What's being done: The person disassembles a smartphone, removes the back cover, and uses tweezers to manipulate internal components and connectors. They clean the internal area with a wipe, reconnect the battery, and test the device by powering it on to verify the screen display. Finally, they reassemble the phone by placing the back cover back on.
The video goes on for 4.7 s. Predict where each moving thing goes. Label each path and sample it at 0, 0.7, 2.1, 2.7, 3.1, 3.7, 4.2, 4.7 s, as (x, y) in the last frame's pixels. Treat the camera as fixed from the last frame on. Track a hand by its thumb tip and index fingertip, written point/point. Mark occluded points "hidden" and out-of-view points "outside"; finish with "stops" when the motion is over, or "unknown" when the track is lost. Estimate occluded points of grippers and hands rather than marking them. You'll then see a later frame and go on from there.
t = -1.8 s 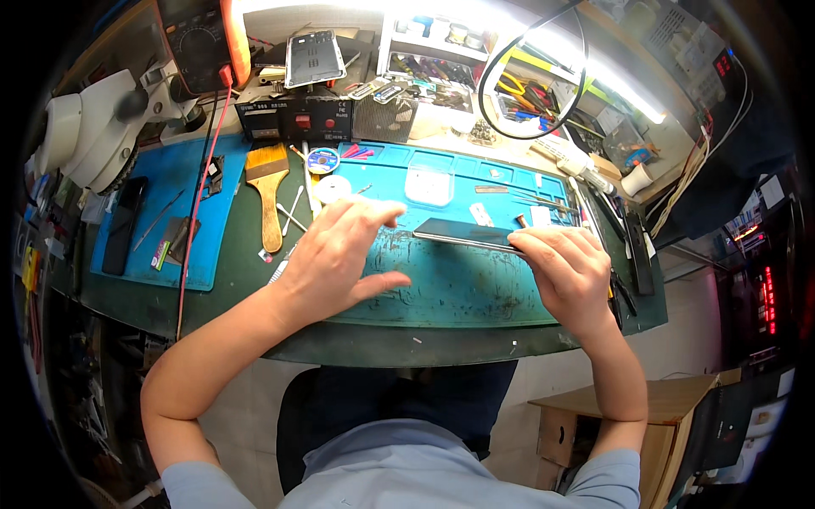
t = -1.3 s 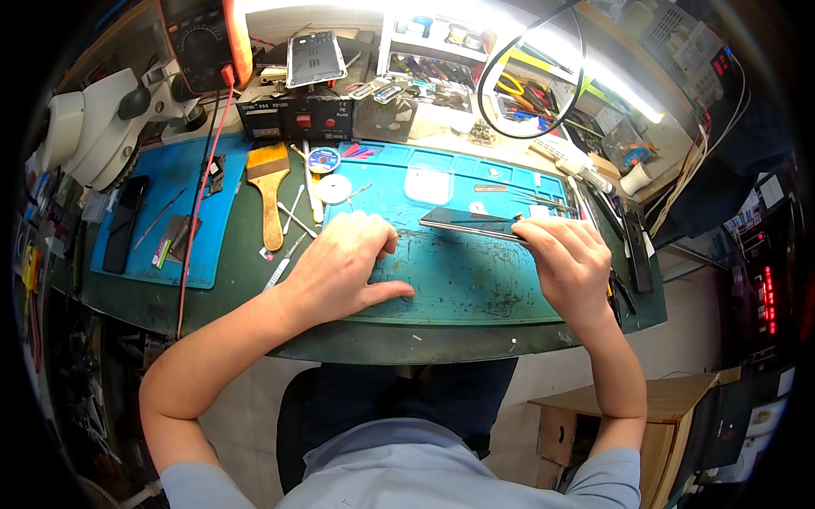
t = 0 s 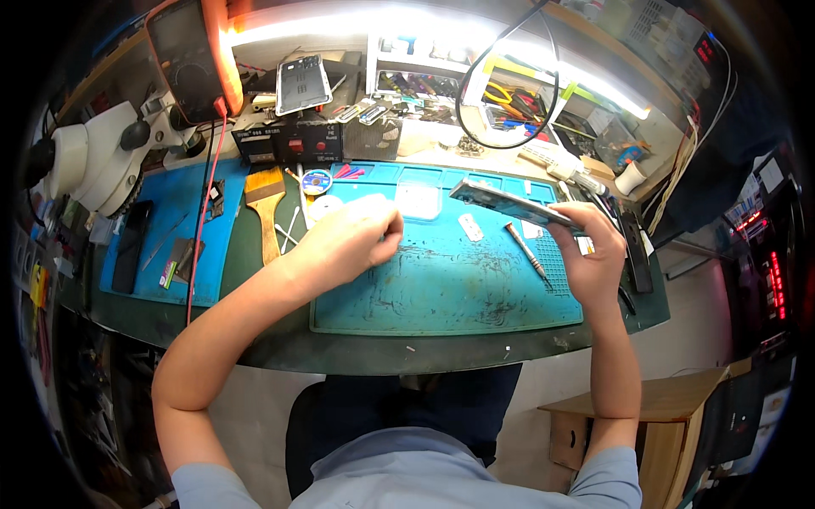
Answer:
smartphone with open back: (514, 206) (515, 205) (518, 203) (521, 200) (519, 198) (517, 212) (489, 253) (451, 283)
motherboard cover plate with black film flap: hidden hidden hidden hidden hidden (514, 185) (473, 235) (420, 277)
left hand: (394, 239)/(391, 228) (405, 243)/(396, 235) (407, 229)/(403, 221) (431, 259)/(434, 251) (407, 197)/(408, 188) (437, 225)/(436, 216) (415, 246)/(427, 183) (386, 313)/(415, 235)
right hand: (549, 226)/(555, 210) (545, 227)/(547, 207) (544, 223)/(548, 202) (546, 220)/(552, 200) (545, 221)/(548, 202) (545, 222)/(535, 210) (520, 255)/(507, 242) (521, 249)/(527, 233)

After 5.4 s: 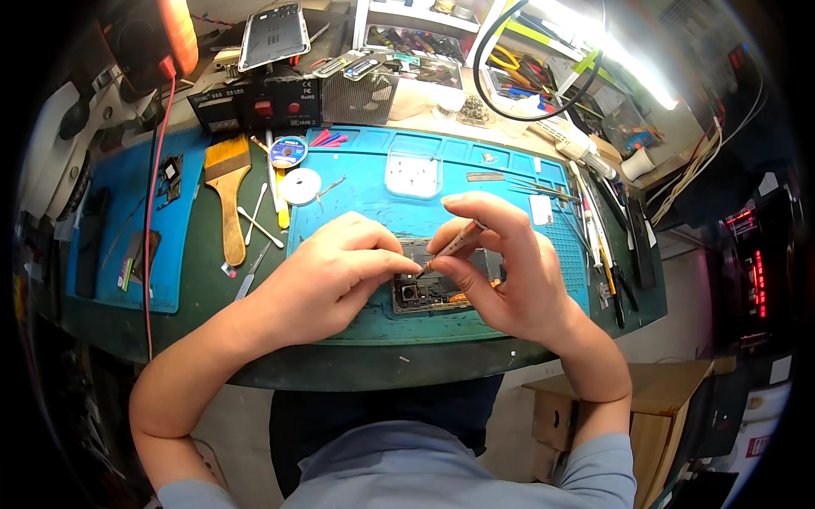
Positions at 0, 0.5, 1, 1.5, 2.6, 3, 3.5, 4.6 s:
smartphone with open back: (446, 277) (446, 276) (445, 274) (442, 281) (457, 275) (463, 259) (468, 246) (522, 208)
precision screwdriver: (456, 244) (444, 259) (442, 254) (441, 250) (480, 230) (525, 238) (551, 293) hidden
motherboard cover plate with black film flap: (413, 274) (413, 274) (413, 274) (413, 274) (413, 274) (426, 254) hidden (491, 181)
left hand: (383, 282)/(412, 269) (387, 282)/(414, 270) (380, 256)/(406, 231) (420, 283)/(438, 204) (397, 326)/(422, 216) (393, 293)/(444, 200) (382, 288)/(399, 168) (422, 211)/(418, 198)
right hand: (444, 260)/(448, 195) (442, 266)/(434, 224) (437, 270)/(422, 204) (428, 273)/(419, 202) (484, 234)/(487, 161) (494, 268)/(494, 230) (527, 257)/(518, 242) (553, 223)/(547, 207)

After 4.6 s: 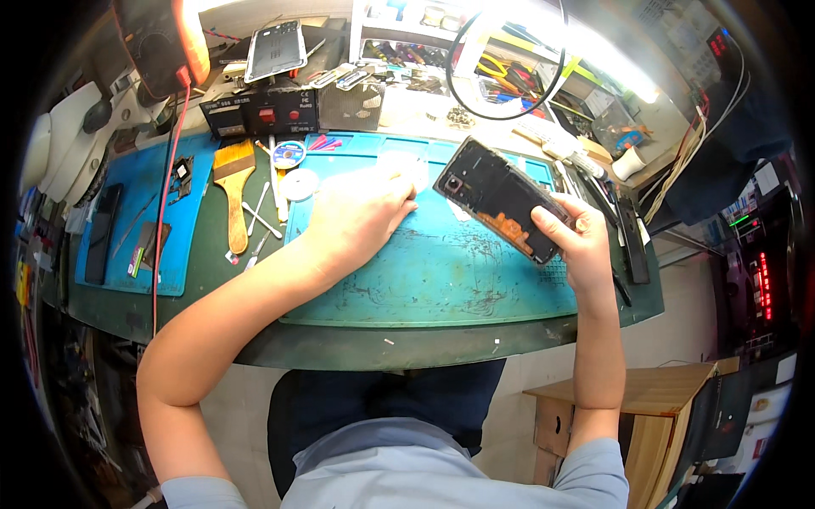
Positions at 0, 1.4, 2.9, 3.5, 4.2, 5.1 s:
smartphone with open back: (502, 201) (471, 274) (439, 261) (447, 266) (434, 266) (411, 270)
metal tweezers: (524, 186) (524, 186) (475, 243) (450, 235) (468, 236) (414, 250)
motherboard cover plate with black film flap: (469, 176) (419, 251) (419, 251) (419, 251) (404, 252) (400, 242)
left hand: (410, 207)/(405, 196) (421, 315)/(447, 221) (388, 278)/(414, 203) (408, 248)/(441, 206) (384, 239)/(395, 236) (366, 261)/(387, 207)
right hand: (534, 215)/(529, 201) (592, 231)/(596, 215) (486, 250)/(492, 243) (463, 236)/(462, 229) (475, 247)/(474, 236) (420, 260)/(435, 247)

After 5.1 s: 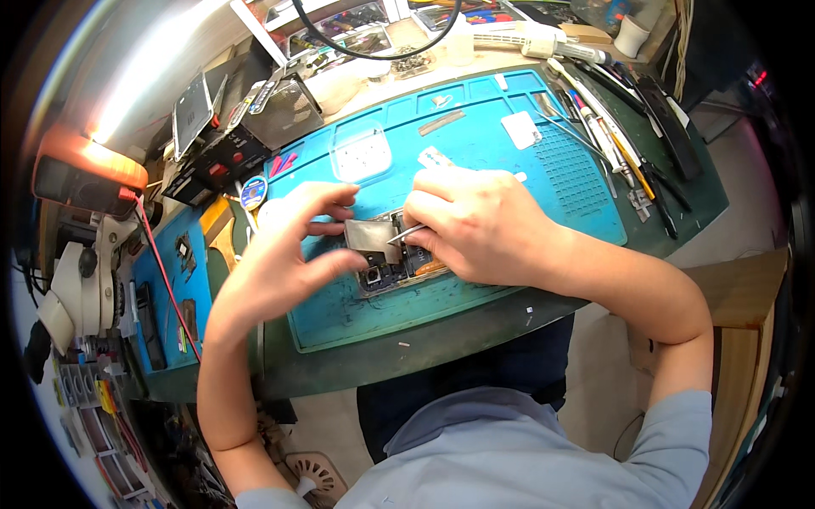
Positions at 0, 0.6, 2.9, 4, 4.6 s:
smartphone with open back: (414, 255) (415, 250) (416, 249) (417, 245) (425, 239)
metal tweezers: (407, 233) (406, 224) (421, 219) (383, 204) (495, 122)
motherboard cover plate with black film flap: (373, 241) (374, 244) (377, 235) (360, 202) (455, 108)
left hand: (359, 266)/(359, 202) (387, 296)/(372, 219) (399, 282)/(374, 224) (385, 299)/(342, 175) (385, 303)/(348, 179)
right hand: (416, 243)/(428, 222) (417, 228)/(430, 213) (437, 231)/(445, 213) (399, 197)/(383, 179) (496, 99)/(478, 89)

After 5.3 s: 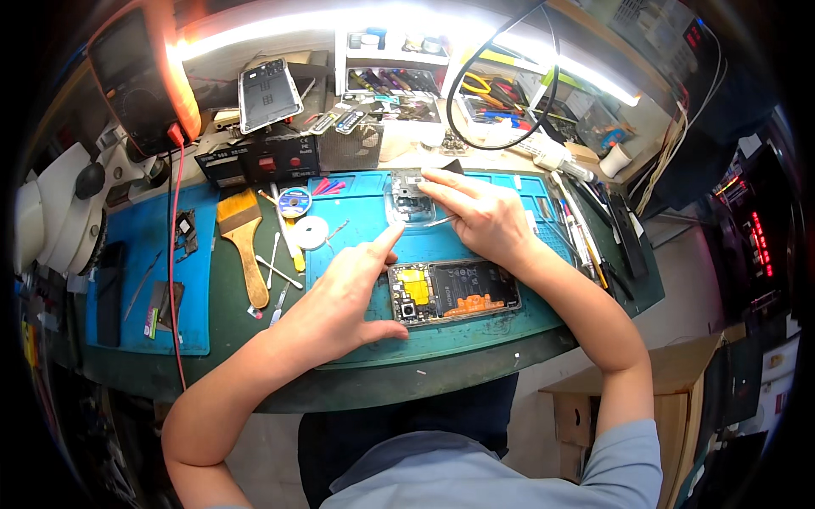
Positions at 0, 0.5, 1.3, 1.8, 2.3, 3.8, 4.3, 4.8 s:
smartphone with open back: (453, 289) (458, 281) (374, 259) (346, 240) (365, 231) (382, 292) stops
metal tweezers: (441, 221) (484, 254) (452, 240) (518, 249) stops
left hand: (401, 334)/(404, 225) (392, 318)/(426, 228) (371, 289)/(391, 218) (315, 223)/(366, 208) (323, 234)/(342, 202) (331, 340)/(331, 335) (326, 341)/(329, 331) (356, 303)/(338, 282)
right hand: (453, 209)/(427, 187) (467, 274)/(460, 251) (427, 250)/(441, 249) (430, 262)/(438, 223) (395, 269)/(387, 222) (413, 320)/(402, 311) (411, 319)/(398, 308) (437, 287)/(401, 268)

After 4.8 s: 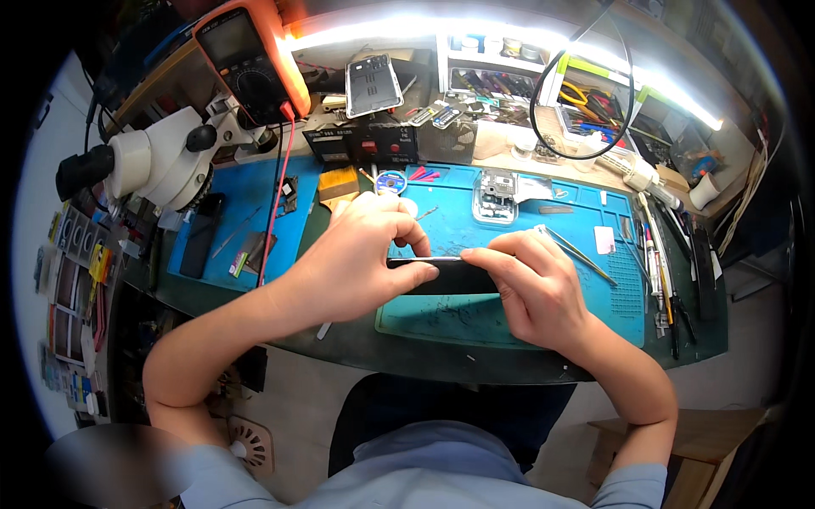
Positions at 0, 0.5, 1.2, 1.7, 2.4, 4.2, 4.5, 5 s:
left hand: (427, 279)/(415, 257) (443, 253)/(416, 236) (442, 257)/(416, 239) (444, 256)/(421, 243) (447, 246)/(423, 238) stops
right hand: (504, 281)/(472, 255) (505, 253)/(479, 233) (496, 257)/(479, 235) (502, 251)/(481, 236) (509, 257)/(485, 239) (515, 259)/(483, 241) stops

